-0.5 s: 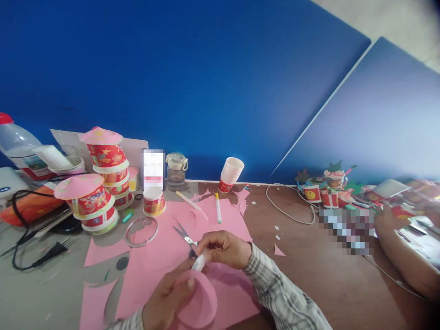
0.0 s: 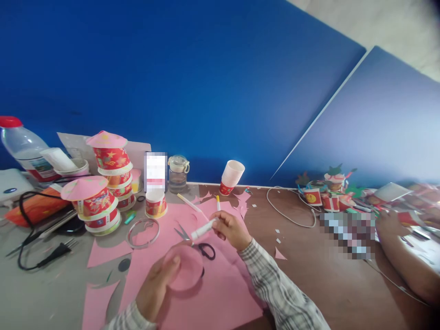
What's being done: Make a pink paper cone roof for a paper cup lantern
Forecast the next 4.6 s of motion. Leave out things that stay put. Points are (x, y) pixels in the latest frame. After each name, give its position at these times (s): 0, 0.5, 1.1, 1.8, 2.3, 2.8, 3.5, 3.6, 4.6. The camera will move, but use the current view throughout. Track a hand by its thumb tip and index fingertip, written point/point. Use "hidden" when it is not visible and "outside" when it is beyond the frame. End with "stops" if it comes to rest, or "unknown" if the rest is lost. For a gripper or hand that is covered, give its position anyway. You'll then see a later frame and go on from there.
pink paper cone: (186, 276) (176, 257) (157, 240) (146, 235) (155, 237) (155, 237) (154, 237) (152, 241) hidden
white glue stick: (204, 229) (197, 208) (197, 208) (197, 208) (197, 208) (197, 208) (193, 208) (192, 214) (148, 229)
red patterned paper cup with rim base: (155, 203) (155, 203) (153, 203) (161, 233) (171, 268) stops
translucent glue stick cap: (215, 222) hidden hidden hidden hidden hidden hidden (203, 218) (203, 201)
right hand: (211, 224)/(208, 222) (198, 240)/(195, 233) (150, 213)/(161, 187) unknown

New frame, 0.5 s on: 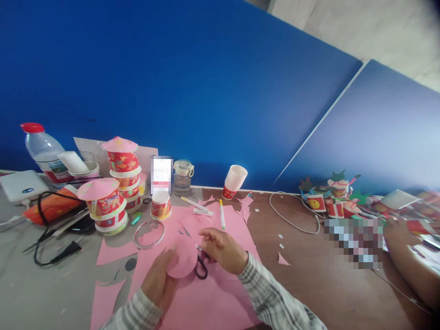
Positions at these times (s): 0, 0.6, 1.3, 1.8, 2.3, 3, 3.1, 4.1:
pink paper cone: (181, 257) (164, 240) (153, 235) (162, 236) (162, 236) (162, 236) (160, 239) hidden
white glue stick: (202, 212) (202, 212) (202, 212) (202, 212) (202, 212) (198, 210) (197, 216) (157, 228)
red patterned paper cup with rim base: (161, 204) (160, 204) (168, 234) (177, 266) stops
translucent glue stick cap: hidden hidden hidden hidden hidden hidden (208, 220) (208, 204)
left hand: (174, 247)/(176, 243) (138, 230)/(160, 223) (130, 225)/(151, 217) (149, 228)/(149, 218) unknown
right hand: (203, 241)/(199, 234) (157, 214)/(168, 189) unknown

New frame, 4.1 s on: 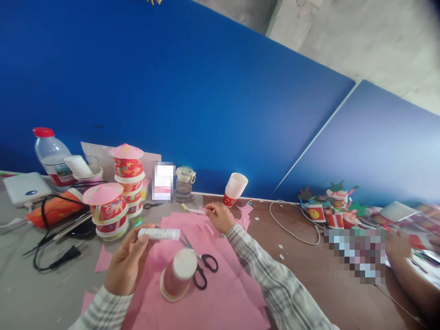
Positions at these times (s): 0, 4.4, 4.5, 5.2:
white glue stick: (159, 235) (169, 244) (170, 244) (175, 251)
left hand: (146, 236)/(150, 224) (165, 249)/(163, 239) (166, 250)/(163, 241) (173, 258)/(169, 248)
right hand: (204, 211)/(204, 209) (183, 247)/(183, 237) (184, 247)/(184, 239) (191, 235)/(192, 257)

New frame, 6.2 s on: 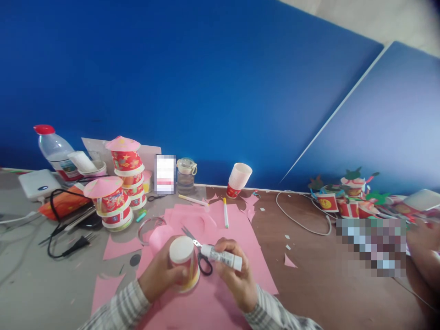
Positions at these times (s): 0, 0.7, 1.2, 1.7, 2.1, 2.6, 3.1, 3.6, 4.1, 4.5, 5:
white glue stick: (213, 237) (209, 267) (211, 263) (214, 249) (212, 242) (215, 239) (215, 244) (215, 245) (215, 241) (214, 245) (202, 281)
red patterned paper cup with rim base: (184, 262) (185, 259) (185, 259) (186, 264) (189, 269) (192, 266) (189, 259) (189, 263) (189, 269) (189, 265) (188, 260)
left hand: (193, 271)/(190, 243) (194, 270)/(190, 244) (195, 269)/(191, 243) (196, 275)/(193, 246) (197, 287)/(198, 256) (192, 280)/(194, 242) (195, 275)/(195, 246) (197, 275)/(197, 247) (195, 285)/(198, 257) (198, 274)/(198, 254) (200, 272)/(195, 253)

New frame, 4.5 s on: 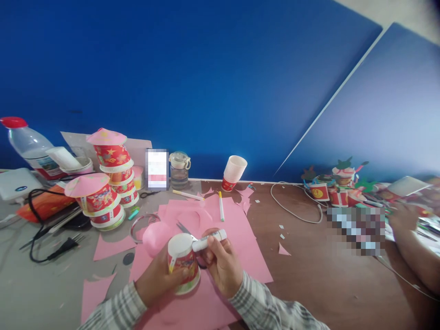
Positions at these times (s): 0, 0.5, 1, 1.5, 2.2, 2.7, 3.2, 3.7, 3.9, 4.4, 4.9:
white glue stick: (209, 240) (197, 277) (211, 241) (209, 236) (203, 272) (195, 282) (209, 248) (212, 239) (209, 244) (207, 246) (209, 241)
red patterned paper cup with rim base: (183, 262) (183, 257) (184, 265) (185, 266) (181, 254) (185, 253) (190, 261) (195, 270) (196, 274) (195, 276) (195, 271)
left hand: (193, 270)/(193, 250) (195, 267)/(190, 249) (192, 276)/(194, 250) (191, 278)/(193, 254) (194, 260)/(186, 246) (181, 260)/(185, 241) (184, 263)/(192, 247) (185, 263)/(195, 255) stops
right hand: (210, 238)/(206, 239) (190, 279)/(188, 266) (209, 242)/(206, 240) (212, 232)/(208, 234) (195, 272)/(193, 261) (189, 277)/(184, 275) (200, 248)/(201, 250) (207, 236)/(211, 248) (204, 243)/(212, 255) (203, 249)/(208, 256) (204, 244)/(208, 251)

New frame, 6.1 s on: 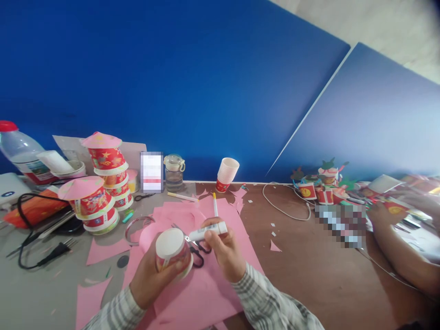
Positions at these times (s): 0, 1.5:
white glue stick: (208, 231) (217, 226)
red patterned paper cup with rim base: (173, 254) (184, 283)
left hand: (185, 260)/(181, 243) (180, 294)/(192, 270)
right hand: (206, 231)/(202, 229) (217, 221)/(213, 222)

